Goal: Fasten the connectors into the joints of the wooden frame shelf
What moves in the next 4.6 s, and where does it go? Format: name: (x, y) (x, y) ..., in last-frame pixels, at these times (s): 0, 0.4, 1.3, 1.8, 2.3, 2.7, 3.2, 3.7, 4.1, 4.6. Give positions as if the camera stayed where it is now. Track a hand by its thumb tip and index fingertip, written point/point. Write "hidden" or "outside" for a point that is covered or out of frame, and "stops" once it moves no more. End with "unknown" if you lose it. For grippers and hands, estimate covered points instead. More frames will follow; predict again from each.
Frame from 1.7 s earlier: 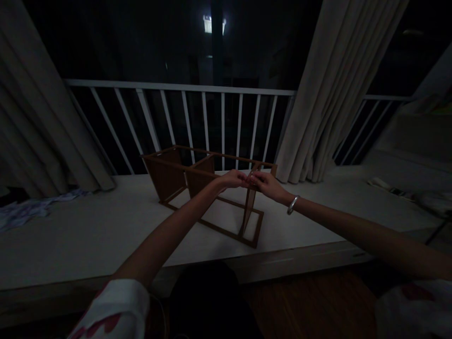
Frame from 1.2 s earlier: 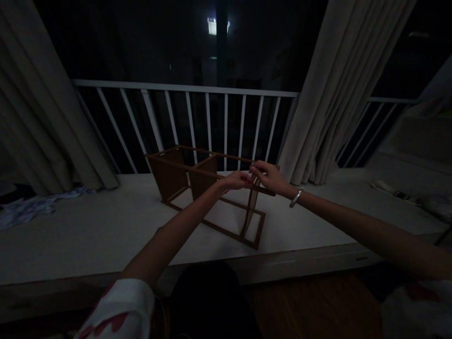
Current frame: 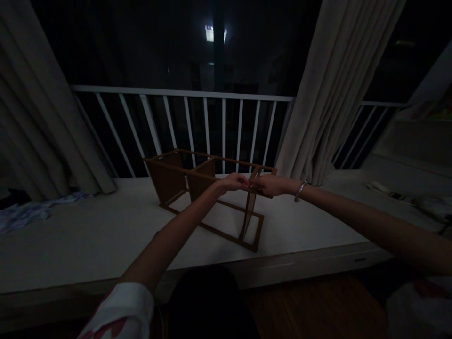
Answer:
small metal hex key: (251, 185) (251, 183) (258, 189) (259, 190) (259, 190) (259, 190) (259, 190) (256, 190) (255, 188) (253, 187)

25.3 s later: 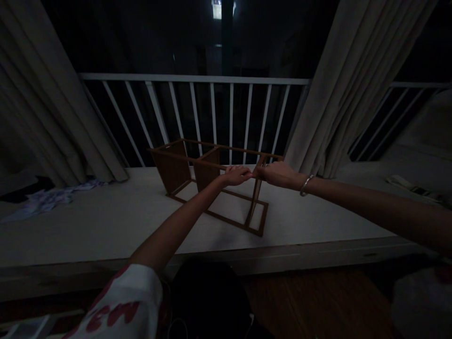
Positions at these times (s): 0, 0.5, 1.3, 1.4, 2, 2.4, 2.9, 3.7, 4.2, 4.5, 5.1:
small metal hex key: (259, 170) (259, 171) (260, 170) (259, 169) (260, 169) (261, 183) (261, 202) hidden hidden (196, 243) (189, 238)
left hand: (252, 175)/(250, 177) (252, 175)/(250, 177) (252, 174)/(249, 176) (252, 174)/(249, 175) (253, 173)/(249, 175) (253, 173)/(250, 175) (252, 174)/(252, 166) (215, 264)/(219, 262) (201, 262)/(205, 260) (191, 242)/(193, 243) (185, 238)/(187, 238)
right hand: (259, 177)/(260, 175) (260, 178)/(260, 174) (260, 175)/(259, 173) (258, 176)/(260, 173) (260, 172)/(264, 169) (276, 152)/(279, 153) (265, 207)/(263, 210) (220, 260)/(216, 264) (208, 258)/(206, 260) (219, 245)/(217, 242) (241, 244)/(236, 236)

